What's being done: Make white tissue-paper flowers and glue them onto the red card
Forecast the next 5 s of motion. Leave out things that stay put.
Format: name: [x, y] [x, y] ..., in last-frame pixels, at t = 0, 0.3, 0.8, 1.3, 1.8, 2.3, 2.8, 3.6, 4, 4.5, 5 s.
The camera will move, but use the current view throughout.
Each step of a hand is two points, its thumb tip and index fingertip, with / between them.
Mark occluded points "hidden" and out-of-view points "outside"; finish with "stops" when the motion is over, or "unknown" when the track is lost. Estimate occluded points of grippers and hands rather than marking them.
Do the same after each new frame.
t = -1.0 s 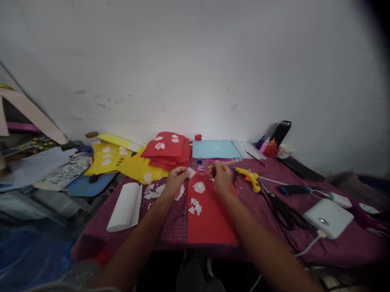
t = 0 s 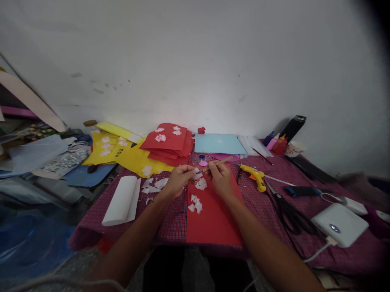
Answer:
thin wooden stick: [218, 163] [219, 162] [218, 163] [217, 165] [218, 164] [218, 165] [217, 165] [216, 163] [227, 161] [226, 161] [222, 162]
small white tissue piece: [197, 174] [198, 171] [194, 167] [195, 167] [198, 171] [200, 172] [201, 173] [201, 170] [195, 171] hidden hidden
left hand: [199, 171]/[197, 172] [197, 174]/[197, 167] [195, 168]/[191, 167] [193, 167]/[190, 166] [197, 170]/[194, 170] [197, 171]/[196, 172] [199, 172]/[197, 173] [198, 173]/[197, 173] [196, 170]/[194, 172] [200, 196]/[206, 193] [167, 184]/[170, 181]
right hand: [210, 163]/[208, 169] [213, 161]/[210, 168] [210, 162]/[207, 167] [209, 164]/[207, 168] [208, 164]/[206, 167] [207, 164]/[206, 167] [205, 166]/[205, 168] [207, 163]/[205, 172] [217, 158]/[214, 165] [217, 159]/[214, 166] [213, 161]/[211, 168]

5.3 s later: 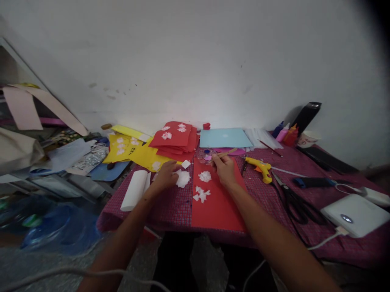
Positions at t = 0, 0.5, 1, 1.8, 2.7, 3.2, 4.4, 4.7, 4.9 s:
small white tissue piece: hidden [183, 166] [198, 162] [200, 163] [201, 161] [198, 162] stops
left hand: [175, 174]/[182, 168] [181, 163]/[181, 164] [196, 160]/[195, 161] [197, 162]/[194, 156] [200, 162]/[197, 159] [199, 164]/[196, 156] stops
right hand: [214, 154]/[214, 161] [214, 154]/[214, 161] [213, 155]/[212, 161] [210, 155]/[210, 161] [209, 157]/[209, 161] [206, 160]/[207, 162] [208, 159]/[208, 161] stops

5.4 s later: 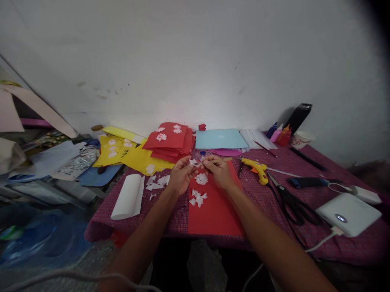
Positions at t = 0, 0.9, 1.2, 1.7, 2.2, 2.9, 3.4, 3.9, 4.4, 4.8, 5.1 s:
thin wooden stick: [216, 161] [214, 160] [212, 159] [209, 159] [213, 156] [224, 154] [222, 154] stops
left hand: [194, 165]/[190, 158] [199, 167]/[197, 159] [198, 166]/[197, 159] [199, 167]/[198, 161] [200, 168]/[199, 163] [200, 169]/[198, 165] [196, 195]/[201, 188] [164, 180]/[166, 177] [159, 181]/[163, 177] [167, 186]/[170, 187] [164, 182]/[167, 184]
right hand: [205, 161]/[204, 163] [205, 161]/[203, 162] [204, 162]/[205, 164] [204, 163]/[203, 162] [204, 159]/[205, 166] [216, 154]/[214, 160] [214, 155]/[213, 161] stops

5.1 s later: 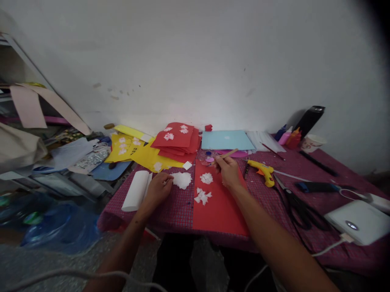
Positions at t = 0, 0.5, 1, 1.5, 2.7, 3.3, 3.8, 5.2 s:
small white tissue piece: hidden hidden hidden hidden [181, 170] [176, 168] [160, 168] [197, 172]
left hand: [171, 179]/[173, 181] [173, 181]/[175, 183] [178, 185]/[173, 189] [164, 178]/[168, 176] [181, 168]/[182, 171] [176, 167]/[177, 168] [162, 166]/[164, 170] [197, 169]/[198, 167]
right hand: [217, 156]/[216, 163] [217, 156]/[216, 163] [217, 156]/[216, 163] [216, 157]/[216, 163] [213, 158]/[212, 164] [212, 159]/[212, 164] stops

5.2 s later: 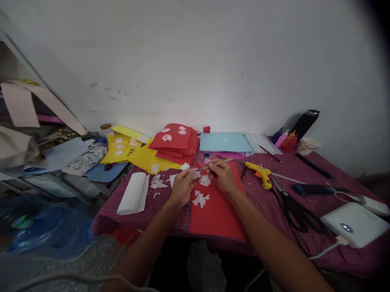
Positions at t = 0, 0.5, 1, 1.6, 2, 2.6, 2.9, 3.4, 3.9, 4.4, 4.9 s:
left hand: [196, 171]/[196, 169] [195, 170]/[196, 169] [200, 176]/[198, 168] [199, 173]/[196, 172] [199, 172]/[197, 172] [201, 174]/[199, 173] [201, 174]/[200, 174] [201, 174]/[200, 175] [201, 174]/[200, 175] [194, 181]/[195, 181] [202, 202]/[209, 198]

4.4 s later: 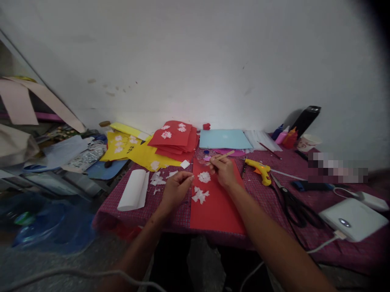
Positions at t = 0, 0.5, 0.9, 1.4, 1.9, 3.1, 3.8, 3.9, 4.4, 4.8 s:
thin wooden stick: [221, 157] [222, 158] [221, 157] [223, 158] [220, 157] [224, 160] [225, 160] [224, 159] [217, 169] [217, 170]
left hand: [194, 178]/[194, 178] [201, 199]/[208, 194] [174, 185]/[176, 181] [174, 183]/[175, 177] [175, 182]/[176, 183] [195, 164]/[195, 167] [196, 160]/[195, 163] [196, 160]/[195, 163] [200, 163]/[200, 167] [199, 164]/[201, 164]
right hand: [211, 158]/[213, 161] [211, 159]/[212, 162] [211, 159]/[212, 161] [210, 159]/[212, 162] [210, 159]/[212, 163] [215, 157]/[214, 158] [213, 159]/[213, 160] [215, 157]/[213, 157] [203, 165]/[205, 161] [204, 166]/[205, 162]

